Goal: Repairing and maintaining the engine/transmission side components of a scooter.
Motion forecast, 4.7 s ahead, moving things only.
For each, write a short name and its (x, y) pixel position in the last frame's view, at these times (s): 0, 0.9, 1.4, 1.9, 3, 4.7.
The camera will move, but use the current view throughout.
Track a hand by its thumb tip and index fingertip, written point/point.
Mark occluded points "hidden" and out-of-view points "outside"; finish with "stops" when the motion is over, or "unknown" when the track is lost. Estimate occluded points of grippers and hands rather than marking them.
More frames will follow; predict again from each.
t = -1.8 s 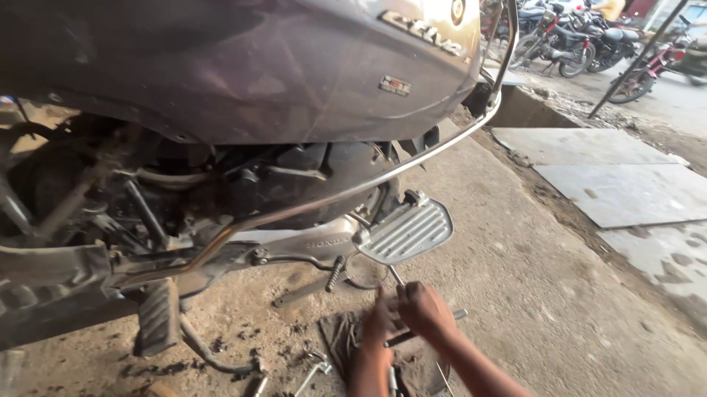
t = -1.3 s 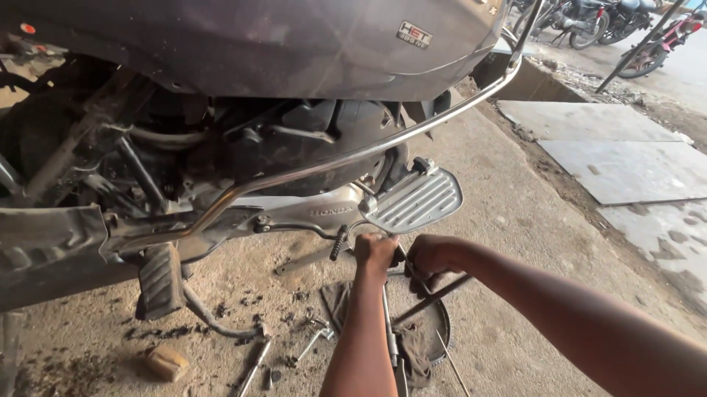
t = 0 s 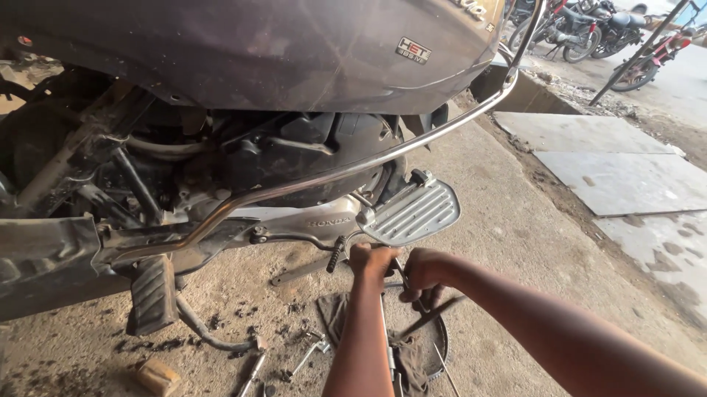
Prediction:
T-handle socket wrench: (412, 290) (416, 292) (419, 294) (392, 301) (299, 337) (283, 368)
left hand: (397, 250)/(384, 244) (395, 246)/(385, 244) (394, 249)/(384, 244) (378, 251)/(374, 260) (303, 320)/(295, 333) outside
right hand: (405, 295)/(407, 296) (409, 296)/(419, 294) (407, 297)/(416, 294) (396, 282)/(399, 284) (336, 306)/(331, 313) (319, 238)/(317, 240)

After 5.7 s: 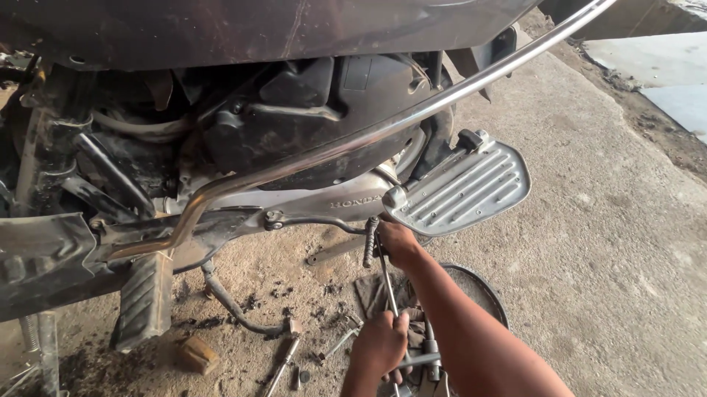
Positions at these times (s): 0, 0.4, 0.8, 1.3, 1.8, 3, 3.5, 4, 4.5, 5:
T-handle socket wrench: (392, 303) (408, 294) (417, 291) (415, 301) (425, 321) (418, 284) (413, 287) stops
left hand: (406, 312)/(403, 335) (420, 319)/(407, 326) (433, 338)/(421, 335) (423, 319)/(416, 332) (444, 311)/(431, 331) (416, 268)/(410, 291) (412, 270)/(411, 280) (410, 271)/(405, 282) (410, 270)/(405, 279) (410, 270)/(407, 274)
right hand: (378, 220)/(370, 209) (376, 215)/(372, 218) (378, 211)/(375, 216) (411, 310)/(427, 316) (448, 344)/(472, 335) (428, 307)/(424, 316) (425, 326)/(435, 317) (422, 320)/(425, 315) (418, 321)/(428, 313) (426, 323)/(435, 309)

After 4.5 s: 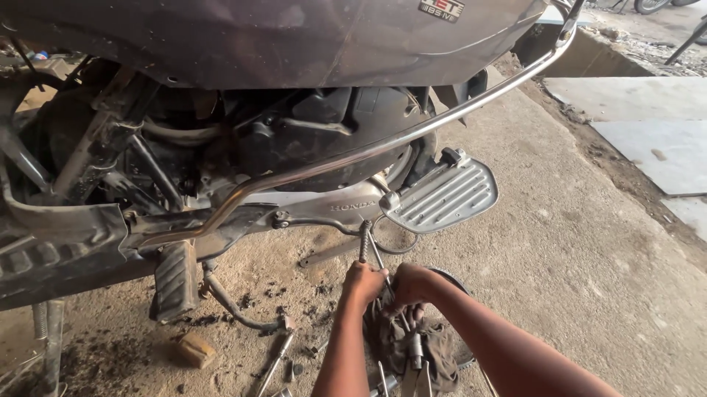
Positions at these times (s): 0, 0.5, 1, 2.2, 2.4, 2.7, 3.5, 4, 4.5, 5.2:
T-handle socket wrench: (388, 282) (389, 284) (390, 285) (393, 283) (393, 285) (394, 286) (400, 290) (377, 347) outside outside
left hand: (386, 272)/(382, 281) (386, 271)/(384, 276) (387, 271)/(385, 277) (388, 263)/(382, 261) (380, 254)/(368, 259) (379, 239)/(380, 245) (382, 242)/(373, 231) (325, 291)/(316, 307) (287, 256)/(292, 263) (275, 232)/(297, 216)
right hand: (393, 316)/(401, 310) (400, 319)/(408, 308) (403, 316)/(408, 311) (395, 315)/(406, 312) (393, 312)/(392, 311) (393, 317)/(404, 305) (397, 317)/(406, 300) (392, 344)/(395, 343) (359, 242)/(356, 248) (377, 240)/(383, 259)

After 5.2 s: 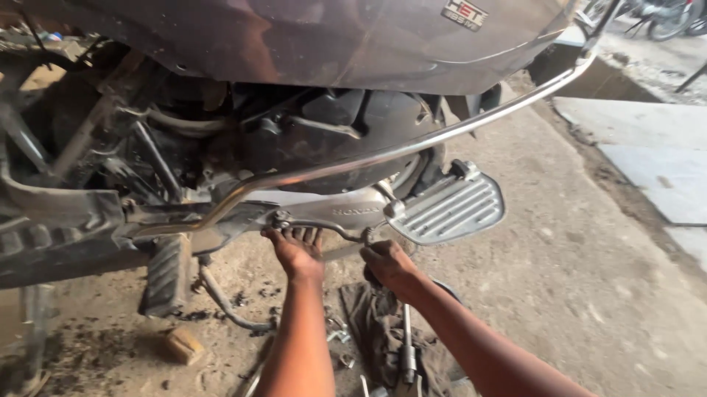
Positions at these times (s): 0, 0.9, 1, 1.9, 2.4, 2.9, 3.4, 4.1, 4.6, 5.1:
left hand: (261, 233)/(286, 218) (294, 217)/(301, 215) (300, 217)/(301, 217) (266, 223)/(277, 223) (252, 217)/(247, 218) (240, 218)/(234, 219) (223, 217)/(221, 216) (242, 223)/(242, 228) (237, 222)/(232, 222) (345, 301)/(337, 314)
right hand: (364, 250)/(369, 270) (358, 249)/(367, 268) (357, 248)/(366, 267) (353, 249)/(361, 263) (353, 247)/(361, 263) (353, 245)/(360, 260) (357, 247)/(360, 255) (355, 245)/(362, 250) (312, 226)/(330, 196) (304, 227)/(304, 202)

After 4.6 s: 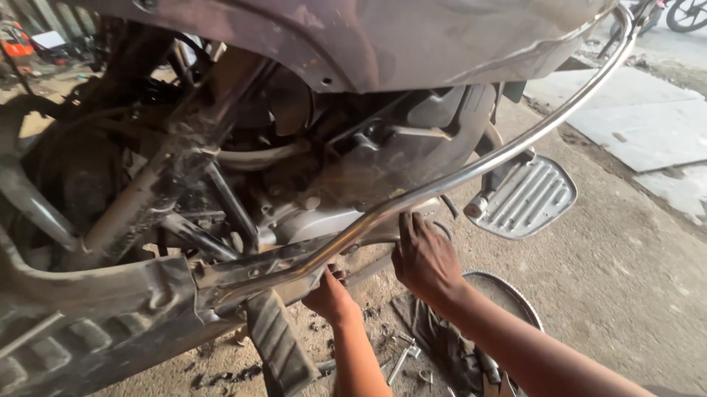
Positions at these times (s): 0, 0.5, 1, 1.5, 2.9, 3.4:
T-handle socket wrench: outside outside outside outside (496, 296) (487, 285)
left hand: (314, 258)/(300, 259) (433, 312)/(425, 327) outside outside (418, 371)/(428, 376) (411, 363)/(417, 368)
right hand: (402, 243)/(412, 209) (398, 245)/(387, 220) (425, 302)/(411, 280) outside (481, 312)/(474, 305) (476, 300)/(467, 309)

